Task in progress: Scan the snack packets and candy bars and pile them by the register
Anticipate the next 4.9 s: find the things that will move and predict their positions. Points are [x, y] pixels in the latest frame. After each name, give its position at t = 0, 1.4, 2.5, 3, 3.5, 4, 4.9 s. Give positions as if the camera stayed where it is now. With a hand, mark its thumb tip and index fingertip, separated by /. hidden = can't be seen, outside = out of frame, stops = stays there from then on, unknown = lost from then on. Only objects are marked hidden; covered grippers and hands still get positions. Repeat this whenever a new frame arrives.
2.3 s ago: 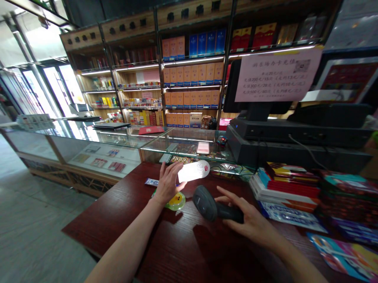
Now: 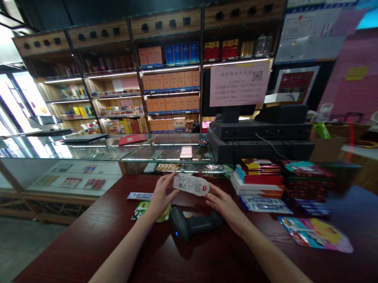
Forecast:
green panda snack packet: [191, 184] [223, 180] [323, 222] [322, 229] [322, 230] [320, 229] [319, 233]
left hand: [176, 190]/[175, 173] [204, 205]/[200, 182] [310, 257]/[297, 213] [312, 261]/[292, 216] [311, 260]/[291, 216] [307, 257]/[288, 215] [270, 228]/[267, 201]
right hand: [207, 192]/[204, 182] [242, 188]/[244, 171] [361, 238]/[358, 209] [350, 242]/[348, 213] [353, 244]/[349, 213] [353, 245]/[349, 214] [320, 224]/[305, 201]

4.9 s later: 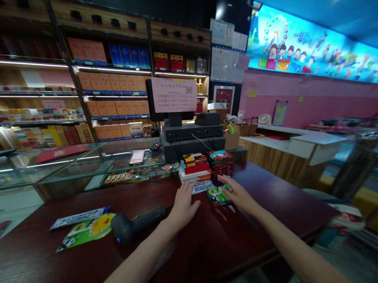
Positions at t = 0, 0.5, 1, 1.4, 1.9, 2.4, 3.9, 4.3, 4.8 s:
green snack packet with yellow cartoon: [87, 231] [87, 231] [87, 231] [87, 231] [87, 231] [102, 221] [135, 198] [140, 195] [138, 193]
left hand: [196, 203]/[196, 184] [162, 189]/[164, 177] [127, 192]/[132, 183] [108, 199]/[114, 190] [94, 221]/[101, 205] [107, 221]/[109, 206] [128, 201]/[135, 190] [130, 201]/[133, 190] [128, 197]/[132, 190]
right hand: [223, 189]/[217, 177] [199, 189]/[192, 179] [172, 193]/[165, 184] [154, 195]/[147, 188] [139, 202]/[132, 197] unknown

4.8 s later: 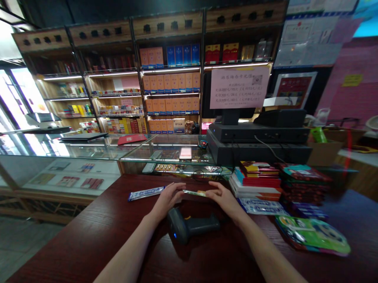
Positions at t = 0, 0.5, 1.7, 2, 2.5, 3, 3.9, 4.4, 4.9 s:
black barcode scanner: [191, 226] [191, 226] [191, 226] [191, 226] [190, 225] [190, 223] [200, 207] stops
green snack packet with yellow cartoon: [194, 193] [192, 191] [190, 189] [185, 188] [178, 184] [173, 184] [170, 186] stops
left hand: [183, 192]/[185, 186] [177, 186]/[181, 186] [181, 199]/[180, 176] [178, 196]/[177, 175] [172, 191]/[168, 173] stops
right hand: [207, 192]/[208, 183] [207, 188]/[204, 186] [208, 188]/[205, 183] [210, 187]/[210, 180] [203, 241]/[190, 202] [206, 233]/[186, 207] [210, 217]/[198, 186] stops

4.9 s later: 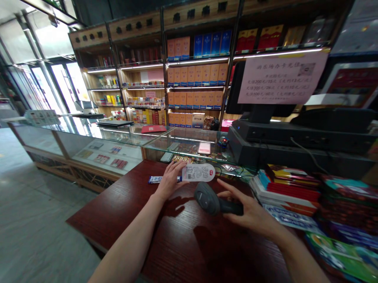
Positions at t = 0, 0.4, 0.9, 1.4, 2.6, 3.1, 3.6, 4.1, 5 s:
black barcode scanner: [216, 202] [204, 215] [203, 218] [207, 218] stops
green snack packet with yellow cartoon: [198, 173] [199, 171] [201, 172] [207, 178] [209, 175] [218, 171] [255, 185] [328, 215] outside
left hand: [188, 181]/[186, 164] [189, 181]/[186, 164] [190, 181]/[187, 165] [195, 186]/[195, 169] [194, 179]/[192, 161] [202, 181]/[200, 163] [237, 202]/[231, 175] [302, 247]/[287, 202] outside/[331, 247]
right hand: [227, 214]/[218, 181] [214, 229]/[202, 194] [211, 233]/[202, 196] [229, 184]/[229, 173] [226, 187]/[224, 176] [238, 183]/[235, 173] [292, 200]/[283, 193] outside/[360, 218] outside

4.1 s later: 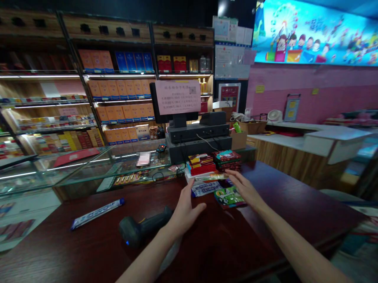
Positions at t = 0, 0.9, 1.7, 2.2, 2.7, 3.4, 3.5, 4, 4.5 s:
green snack packet with yellow cartoon: [210, 178] [233, 189] [233, 192] [230, 194] stops
blue and white candy bar: [98, 213] [98, 213] [98, 213] [98, 213] [98, 213] [98, 213] [98, 213] [112, 208] [118, 208]
left hand: [203, 205]/[194, 180] [228, 222]/[220, 195] [228, 223]/[222, 198] [226, 220]/[217, 194] [199, 204]/[198, 184] [143, 194]/[145, 188] [136, 196]/[138, 189] [111, 208]/[112, 199] [110, 211]/[114, 203]
right hand: [229, 175]/[225, 172] [252, 184]/[247, 180] [252, 186]/[248, 182] [253, 184]/[248, 179] [220, 183]/[216, 178] [172, 187]/[168, 185] [166, 189]/[163, 186] [149, 193]/[146, 192] [149, 193]/[146, 192]

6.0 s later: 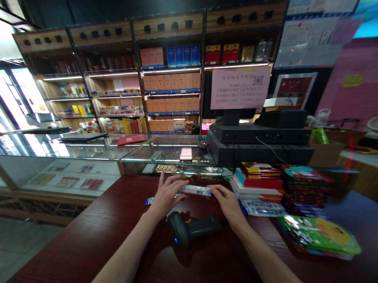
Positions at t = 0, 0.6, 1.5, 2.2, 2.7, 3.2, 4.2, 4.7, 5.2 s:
black barcode scanner: [191, 229] [191, 229] [190, 230] [203, 215] [207, 213] [206, 214] [198, 228] stops
blue and white candy bar: [195, 190] [192, 192] [183, 185] [181, 181] [180, 180] [180, 181] [189, 186] [200, 196] [202, 195]
left hand: [185, 195]/[189, 182] [180, 191]/[184, 185] [173, 187]/[176, 182] [169, 186]/[172, 180] [168, 185]/[170, 179] [168, 185]/[171, 179] [176, 188]/[180, 182] [185, 194]/[191, 189] [188, 195]/[193, 190]
right hand: [210, 187]/[207, 189] [211, 188]/[207, 186] [201, 242]/[189, 215] [214, 225]/[203, 207] [215, 226]/[207, 209] [215, 227]/[206, 210] [215, 199]/[210, 193] [218, 194]/[212, 196] [218, 197]/[215, 196]

